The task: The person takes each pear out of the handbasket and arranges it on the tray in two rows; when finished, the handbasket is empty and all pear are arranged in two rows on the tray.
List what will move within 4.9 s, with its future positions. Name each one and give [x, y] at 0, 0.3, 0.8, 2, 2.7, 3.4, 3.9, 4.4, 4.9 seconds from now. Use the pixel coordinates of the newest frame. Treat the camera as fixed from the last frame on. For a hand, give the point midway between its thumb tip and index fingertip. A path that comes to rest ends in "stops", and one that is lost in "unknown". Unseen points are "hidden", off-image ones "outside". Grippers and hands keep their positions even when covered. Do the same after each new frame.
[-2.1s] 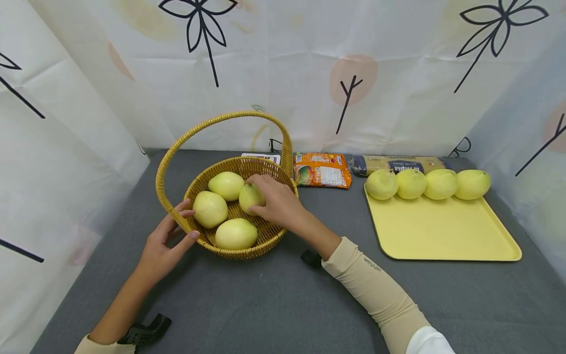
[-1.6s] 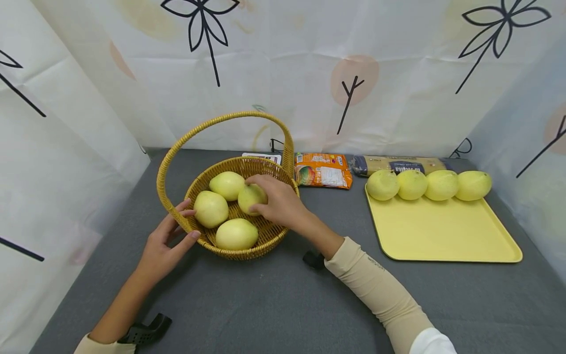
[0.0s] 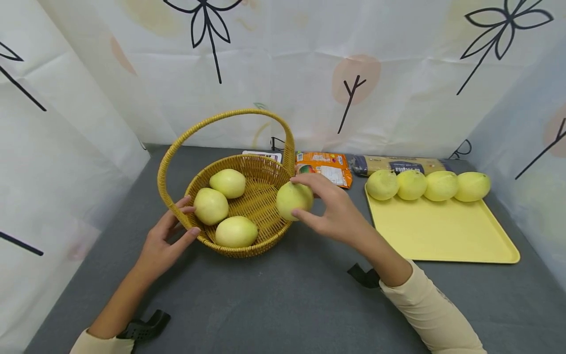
yellow-green pear: [294, 201] [295, 200] [310, 205] [383, 203] [390, 208] stops
right hand: [289, 198] [290, 200] [308, 204] [384, 200] [393, 205] [391, 206] [379, 197] [306, 203] [243, 225]

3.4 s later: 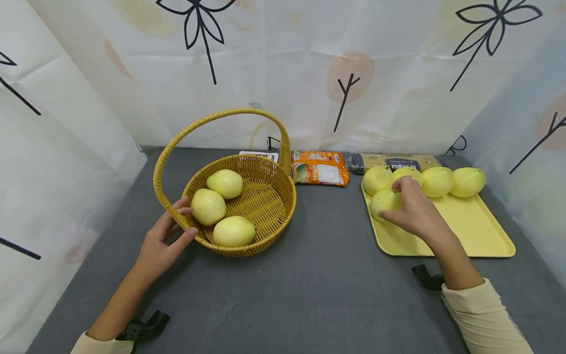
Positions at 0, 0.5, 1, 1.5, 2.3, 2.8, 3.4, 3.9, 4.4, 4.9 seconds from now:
yellow-green pear: [233, 232] [233, 232] [233, 232] [233, 232] [238, 223] [240, 220] [243, 218] [244, 215] [253, 215] [268, 212]
right hand: [387, 202] [375, 194] [302, 201] [240, 225] [233, 221] [232, 219] [235, 218] [237, 215] [247, 215] [265, 211]

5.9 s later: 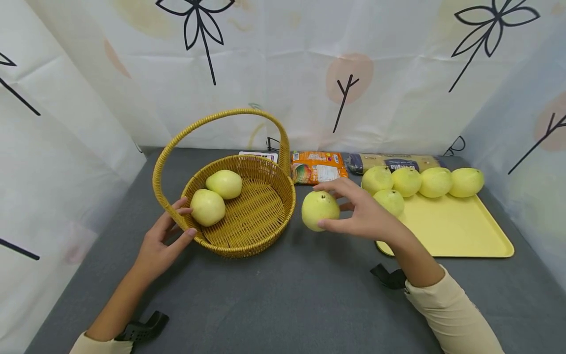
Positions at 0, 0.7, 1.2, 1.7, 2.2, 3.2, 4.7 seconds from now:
yellow-green pear: [320, 210] [396, 181] [437, 185] [420, 203] [418, 206] hidden [418, 205]
yellow-green pear: [207, 207] [207, 207] [207, 207] [207, 207] [207, 207] [207, 207] [213, 223]
right hand: [316, 206] [395, 176] [436, 177] [419, 197] [418, 200] [349, 175] [207, 221]

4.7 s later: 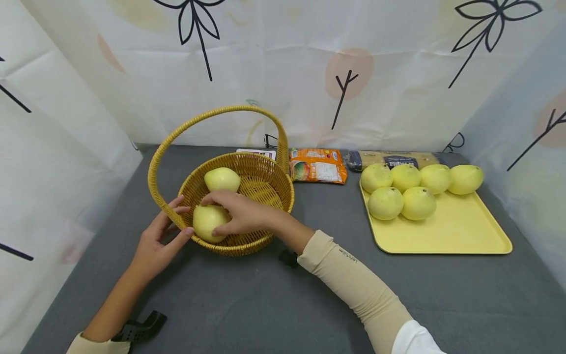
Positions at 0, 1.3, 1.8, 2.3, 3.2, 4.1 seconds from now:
yellow-green pear: [210, 222] [220, 220] [227, 218] [236, 217] [271, 211] [311, 214]
right hand: [205, 220] [217, 222] [223, 221] [234, 220] [272, 215] [315, 218]

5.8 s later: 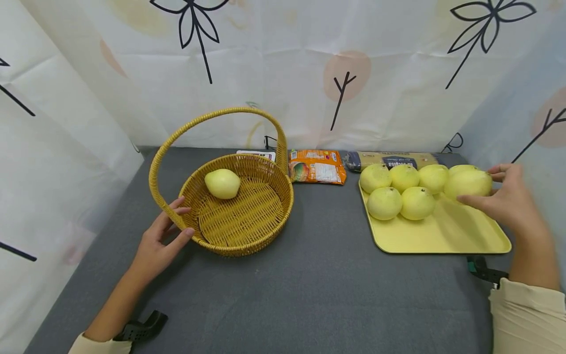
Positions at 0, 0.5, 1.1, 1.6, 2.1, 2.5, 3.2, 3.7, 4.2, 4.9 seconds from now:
yellow-green pear: [469, 186] [452, 201] [449, 203] stops
yellow-green pear: [222, 184] [222, 184] [222, 184] [222, 184] [222, 184] [222, 184] [222, 184] [221, 183] [234, 188] [235, 192]
right hand: [479, 180] [451, 197] [446, 201] [447, 200] [412, 184] [337, 181] [243, 191] [226, 191] [229, 175] [228, 194]

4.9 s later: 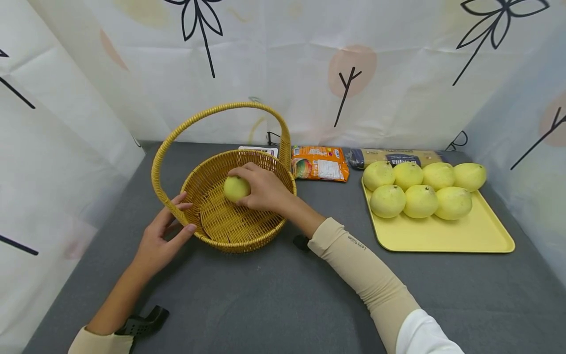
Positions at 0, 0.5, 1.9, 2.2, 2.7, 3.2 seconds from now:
yellow-green pear: [238, 189] [237, 183] [291, 186] [310, 187] [358, 186] [444, 160]
right hand: [230, 190] [229, 183] [289, 188] [309, 187] [358, 184] [450, 154]

